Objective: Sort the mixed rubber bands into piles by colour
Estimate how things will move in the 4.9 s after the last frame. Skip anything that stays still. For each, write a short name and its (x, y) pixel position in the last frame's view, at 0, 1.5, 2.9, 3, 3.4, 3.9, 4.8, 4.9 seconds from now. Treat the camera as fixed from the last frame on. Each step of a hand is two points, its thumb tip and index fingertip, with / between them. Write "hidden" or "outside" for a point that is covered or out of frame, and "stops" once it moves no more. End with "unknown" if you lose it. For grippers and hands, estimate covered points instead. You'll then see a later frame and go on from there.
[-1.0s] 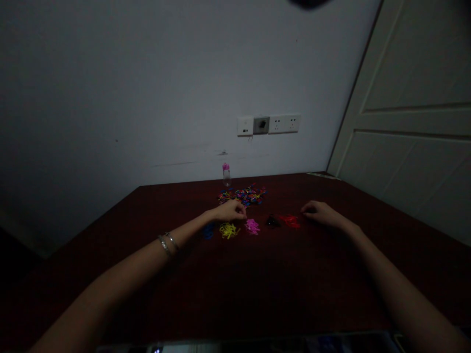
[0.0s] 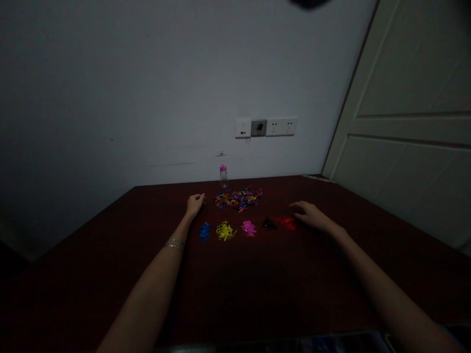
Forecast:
yellow rubber band: hidden hidden hidden hidden (216, 205) (214, 207) (225, 226) hidden
left hand: (205, 194)/(206, 199) (202, 192)/(204, 199) (216, 207)/(216, 202) (216, 206)/(218, 202) (216, 206)/(217, 206) (214, 205)/(216, 206) (225, 228)/(226, 228) (224, 222)/(226, 220)
right hand: (295, 214)/(288, 208) (278, 199)/(276, 201) (288, 207)/(285, 206) stops

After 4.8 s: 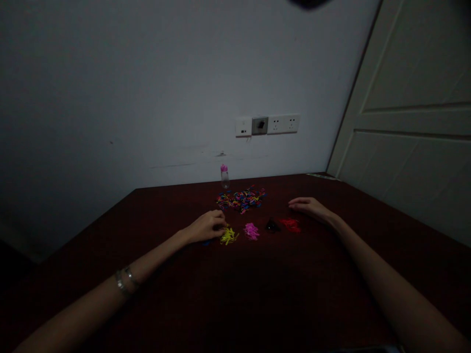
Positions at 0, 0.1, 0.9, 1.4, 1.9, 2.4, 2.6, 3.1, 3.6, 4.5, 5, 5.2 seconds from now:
blue rubber band: hidden hidden hidden hidden hidden hidden (261, 203) (262, 202) (259, 189) (229, 205) (215, 227) (208, 236)
left hand: (225, 231)/(227, 230) (225, 225)/(227, 223) (208, 194)/(209, 198) (206, 193)/(209, 198) (209, 195)/(212, 200) (209, 196)/(212, 201) (209, 196)/(212, 201) (208, 197)/(212, 201) (209, 196)/(212, 201) stops
right hand: (292, 206)/(289, 205) (292, 206)/(289, 205) (290, 206)/(288, 205) (268, 205)/(263, 203) (263, 204)/(261, 205) (264, 204)/(263, 205) (263, 205)/(262, 206) (263, 203)/(262, 205) (261, 190)/(258, 191) (235, 206)/(232, 206) (225, 231)/(217, 228) (222, 242)/(210, 242)

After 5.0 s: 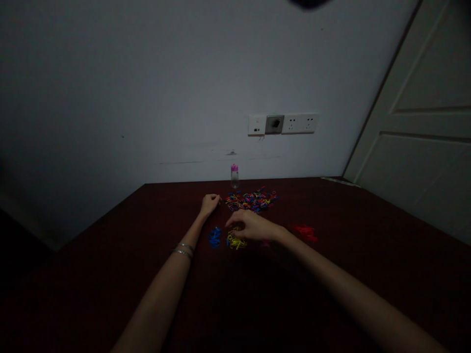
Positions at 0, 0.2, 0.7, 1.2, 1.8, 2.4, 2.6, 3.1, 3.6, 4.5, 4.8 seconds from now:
blue rubber band: (224, 228) (217, 237) hidden hidden hidden hidden hidden hidden hidden hidden hidden
yellow rubber band: hidden hidden hidden hidden hidden (225, 200) (230, 196) (231, 224) hidden hidden hidden
left hand: (219, 196)/(222, 201) (220, 196)/(222, 201) (219, 196)/(222, 201) (220, 196)/(222, 201) (224, 203)/(225, 203) (224, 200)/(225, 200) (229, 197)/(230, 197) (226, 223)/(229, 222) (215, 200)/(215, 201) stops
right hand: (234, 234)/(226, 229) (231, 244)/(219, 243) (218, 235)/(208, 235) (259, 210)/(252, 208) (304, 206)/(299, 205) (303, 208)/(297, 207) (302, 207)/(297, 206) (302, 207)/(296, 206) (302, 207)/(296, 206) (265, 214)/(262, 213) (264, 210)/(263, 213)

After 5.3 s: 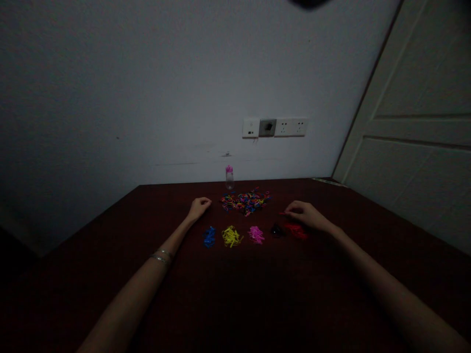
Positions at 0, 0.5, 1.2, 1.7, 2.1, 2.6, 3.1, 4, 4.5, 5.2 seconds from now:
pink rubber band: hidden hidden (224, 206) (226, 201) (251, 216) hidden hidden hidden hidden hidden
red rubber band: hidden hidden hidden hidden hidden hidden hidden (266, 204) (265, 203) (283, 213)
left hand: (211, 202)/(212, 204) (211, 203)/(213, 203) (222, 208)/(226, 207) (226, 201)/(226, 202) (250, 216)/(249, 217) (228, 195)/(228, 202) (203, 192)/(207, 198) (207, 196)/(210, 201) stops
right hand: (287, 213)/(286, 214) (300, 211)/(297, 212) (300, 212)/(296, 213) (300, 212)/(296, 213) (300, 212)/(296, 213) (300, 212)/(296, 213) (300, 211)/(297, 213) (267, 206)/(264, 205) (268, 206)/(263, 204) (286, 212)/(283, 210)

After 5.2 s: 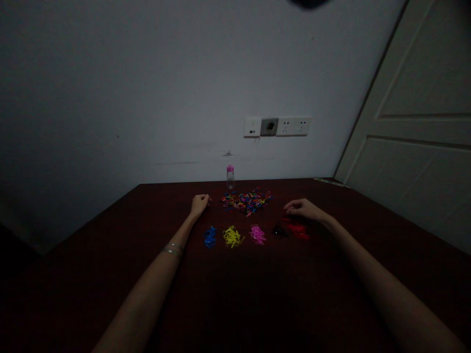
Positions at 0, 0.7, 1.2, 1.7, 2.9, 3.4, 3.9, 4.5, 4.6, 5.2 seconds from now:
left hand: (208, 196)/(211, 201) (207, 195)/(210, 199) (223, 207)/(224, 205) (221, 205)/(223, 206) (216, 191)/(217, 196) (211, 198)/(212, 202) (213, 201)/(214, 205) stops
right hand: (287, 212)/(284, 211) (296, 206)/(292, 207) (292, 208)/(289, 209) (294, 208)/(289, 209) (293, 208)/(289, 210) (292, 207)/(289, 208) (265, 213)/(259, 209) (261, 215)/(258, 212) (262, 215)/(259, 213) (265, 213)/(262, 213)

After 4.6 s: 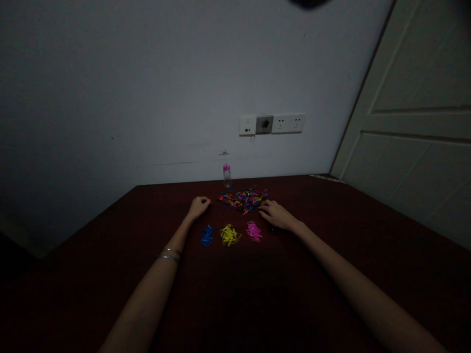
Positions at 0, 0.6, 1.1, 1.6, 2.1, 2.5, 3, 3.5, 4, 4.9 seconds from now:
black rubber band: (260, 211) (261, 209) (269, 201) hidden hidden hidden hidden hidden hidden hidden
blue rubber band: hidden hidden hidden hidden (223, 207) (223, 208) (213, 211) (210, 226) hidden hidden
left hand: (210, 201)/(212, 204) (210, 201)/(212, 204) (210, 201)/(211, 204) (210, 202)/(212, 204) (222, 209)/(224, 207) (221, 208)/(223, 210) (211, 210)/(212, 211) (209, 215)/(208, 215) (203, 200)/(203, 201) (205, 202)/(204, 202)
right hand: (259, 212)/(257, 211) (262, 211)/(259, 211) (269, 198)/(268, 207) (275, 196)/(279, 212) (295, 192)/(292, 204) (292, 194)/(290, 206) (290, 195)/(289, 207) (289, 196)/(289, 208) (286, 199)/(288, 209) (249, 209)/(246, 210)

